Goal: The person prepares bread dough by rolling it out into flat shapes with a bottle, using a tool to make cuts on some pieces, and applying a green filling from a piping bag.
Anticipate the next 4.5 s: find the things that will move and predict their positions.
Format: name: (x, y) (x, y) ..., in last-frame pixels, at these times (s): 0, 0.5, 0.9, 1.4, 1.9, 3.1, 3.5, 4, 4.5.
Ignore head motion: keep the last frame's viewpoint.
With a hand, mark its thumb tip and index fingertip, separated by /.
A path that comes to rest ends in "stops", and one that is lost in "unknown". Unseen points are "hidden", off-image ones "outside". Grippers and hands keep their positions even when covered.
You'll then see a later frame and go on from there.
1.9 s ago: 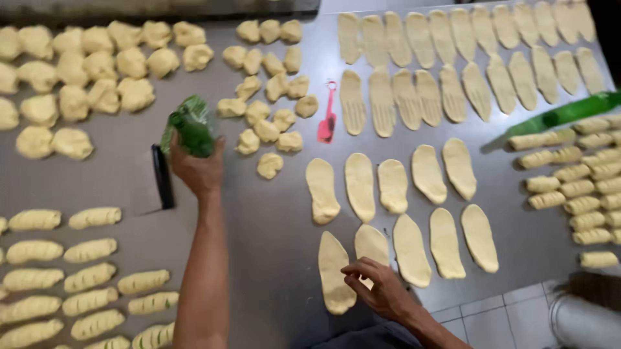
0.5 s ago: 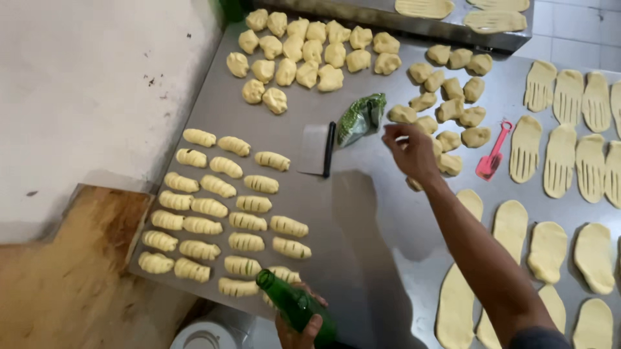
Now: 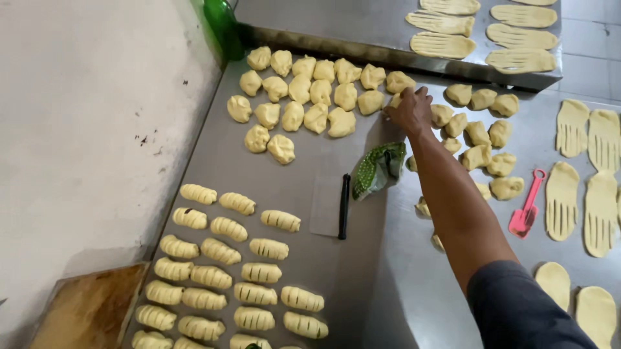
green glass bottle: outside outside outside outside outside outside (477, 327) (425, 342) outside
piece of yellow dough: (396, 101) (467, 205) outside outside outside outside outside stops
piece of yellow dough: (400, 81) (400, 81) (400, 81) (400, 81) (400, 81) (400, 81) (400, 81) (401, 84) (429, 111)
right hand: (389, 109)/(404, 98) (482, 218)/(469, 194) outside outside outside/(462, 347) outside (478, 290)/(475, 280) (404, 109)/(405, 85) (437, 118)/(432, 109)

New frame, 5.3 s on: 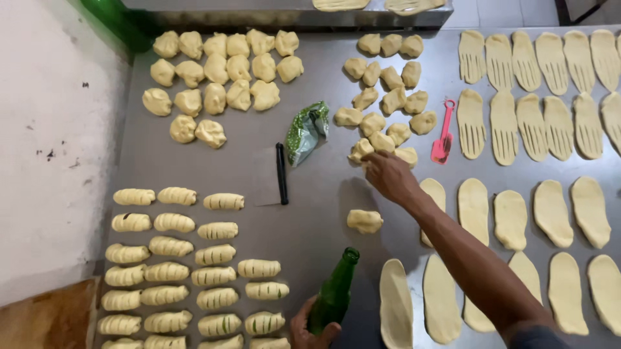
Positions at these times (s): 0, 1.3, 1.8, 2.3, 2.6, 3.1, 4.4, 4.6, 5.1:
green glass bottle: (334, 294) (343, 300) (368, 268) (406, 221) (402, 205) (407, 181) (405, 217) (388, 282) (365, 346)
piece of yellow dough: (364, 221) (379, 219) (389, 213) (392, 217) (390, 228) (390, 211) (388, 204) (387, 215) (387, 215)
left hand: (333, 317)/(326, 298) (349, 327)/(341, 307) (375, 300)/(355, 278) (395, 223)/(396, 204) (390, 182)/(382, 156) (398, 156)/(388, 126) (397, 241)/(386, 210) (390, 311)/(369, 272) outside/(350, 346)
right hand: (366, 170)/(361, 161) (385, 221)/(379, 207) (375, 229)/(388, 200) (400, 222)/(397, 211) (393, 190)/(398, 188) (402, 166)/(402, 168) (393, 213)/(395, 206) (375, 268)/(376, 262) (385, 318)/(375, 298)

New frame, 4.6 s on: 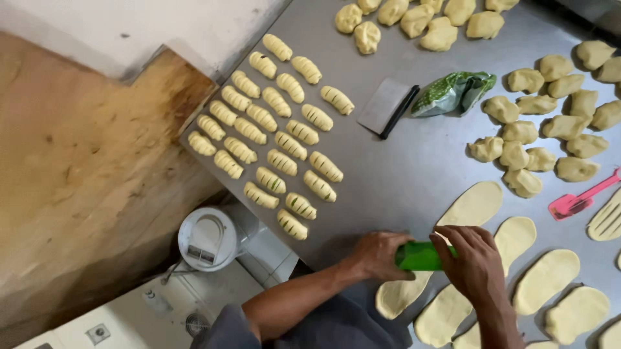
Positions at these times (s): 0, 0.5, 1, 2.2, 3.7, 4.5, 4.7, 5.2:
green glass bottle: (432, 256) (374, 282) (381, 300) (244, 212) (277, 192) (281, 201) (285, 200) (305, 211)
left hand: (412, 277)/(416, 239) (368, 316)/(359, 274) (374, 339)/(367, 293) (259, 242)/(256, 230) (286, 226)/(284, 211) (290, 234)/(287, 217) (292, 234)/(290, 217) (307, 243)/(308, 224)
right hand: (433, 236)/(437, 232) (407, 276)/(410, 259) (402, 298)/(402, 278) (318, 191)/(314, 173) (358, 175)/(377, 157) (358, 180)/(376, 161) (358, 180)/(377, 161) (357, 188)/(377, 170)

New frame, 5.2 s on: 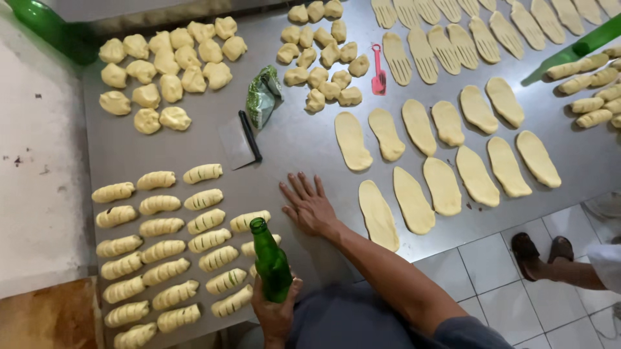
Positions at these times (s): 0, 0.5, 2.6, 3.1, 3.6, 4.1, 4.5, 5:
green glass bottle: (271, 262) (281, 258) (235, 292) (275, 262) (371, 232) (352, 205) (352, 201) (358, 246)
piece of yellow dough: (176, 118) (176, 118) (186, 130) (371, 213) (352, 236) (351, 238) (347, 230) (344, 221)
left hand: (299, 279)/(284, 267) (308, 276)/(293, 265) (266, 303)/(235, 297) (309, 282)/(291, 271) (361, 255)/(357, 228) (347, 203)/(338, 187) (342, 191)/(330, 181) (359, 259)/(354, 235)
right hand: (283, 207)/(280, 182) (295, 219)/(291, 193) (186, 126)/(177, 121) (369, 224)/(368, 206) (375, 245)/(374, 232) (350, 205)/(348, 196) (349, 198)/(348, 192) (366, 255)/(354, 239)

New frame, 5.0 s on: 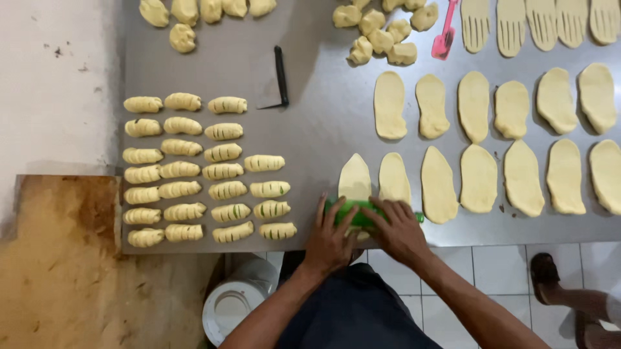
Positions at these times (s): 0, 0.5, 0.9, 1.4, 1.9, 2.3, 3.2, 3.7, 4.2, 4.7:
green glass bottle: (361, 214) (328, 172) (282, 194) (282, 176) (369, 124) (363, 92) (358, 150) (363, 81) (306, 165) (344, 239)
piece of yellow dough: (355, 186) (358, 201) stops
piece of yellow dough: (182, 38) (182, 38) (191, 34) (350, 108) (349, 112) (351, 119) (351, 113) (354, 122) stops
left hand: (357, 228)/(359, 202) (323, 192)/(317, 176) (277, 206)/(282, 196) (281, 192)/(280, 186) (357, 139)/(348, 109) (349, 66)/(343, 52) (349, 154)/(348, 135) (362, 97)/(349, 75) (311, 184)/(301, 182) (353, 259)/(338, 248)
right hand: (367, 226)/(360, 207) (243, 63)/(240, 51) (192, 45)/(184, 30) (358, 92)/(353, 83) (377, 135)/(383, 118) (361, 85)/(365, 84) (362, 168)/(359, 147) (379, 69)/(380, 57) (570, 92)/(606, 83) (478, 94)/(502, 71)

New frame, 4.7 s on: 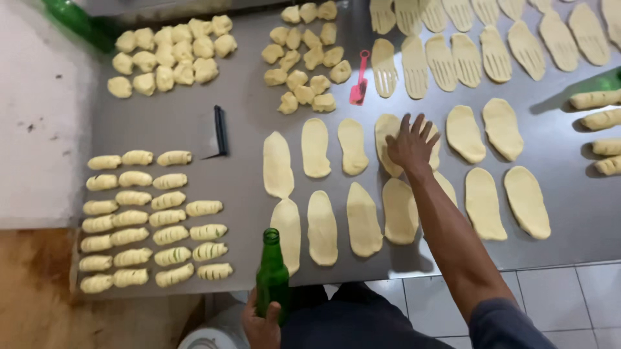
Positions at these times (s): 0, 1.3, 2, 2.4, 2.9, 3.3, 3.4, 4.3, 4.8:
green glass bottle: (272, 276) (264, 263) (289, 278) (255, 280) (213, 283) (191, 283) (188, 284) (183, 253) (185, 256)
dough scraper with black handle: (213, 132) (213, 132) (213, 132) (213, 132) (213, 132) (213, 132) (213, 132) (213, 132) (188, 115)
left hand: (274, 295)/(271, 285) (262, 283)/(264, 270) (285, 305)/(291, 288) (248, 312)/(260, 292) (201, 310)/(216, 285) (178, 306)/(194, 282) (172, 309)/(195, 286) (171, 272)/(194, 259) (174, 270)/(192, 261)
right hand: (383, 132)/(402, 111) (491, 186)/(543, 170) (388, 206)/(416, 181) (313, 222)/(331, 191) (316, 221)/(334, 192) (317, 222)/(335, 193) (318, 222)/(336, 192) (221, 157)/(218, 127) (206, 130)/(196, 118)

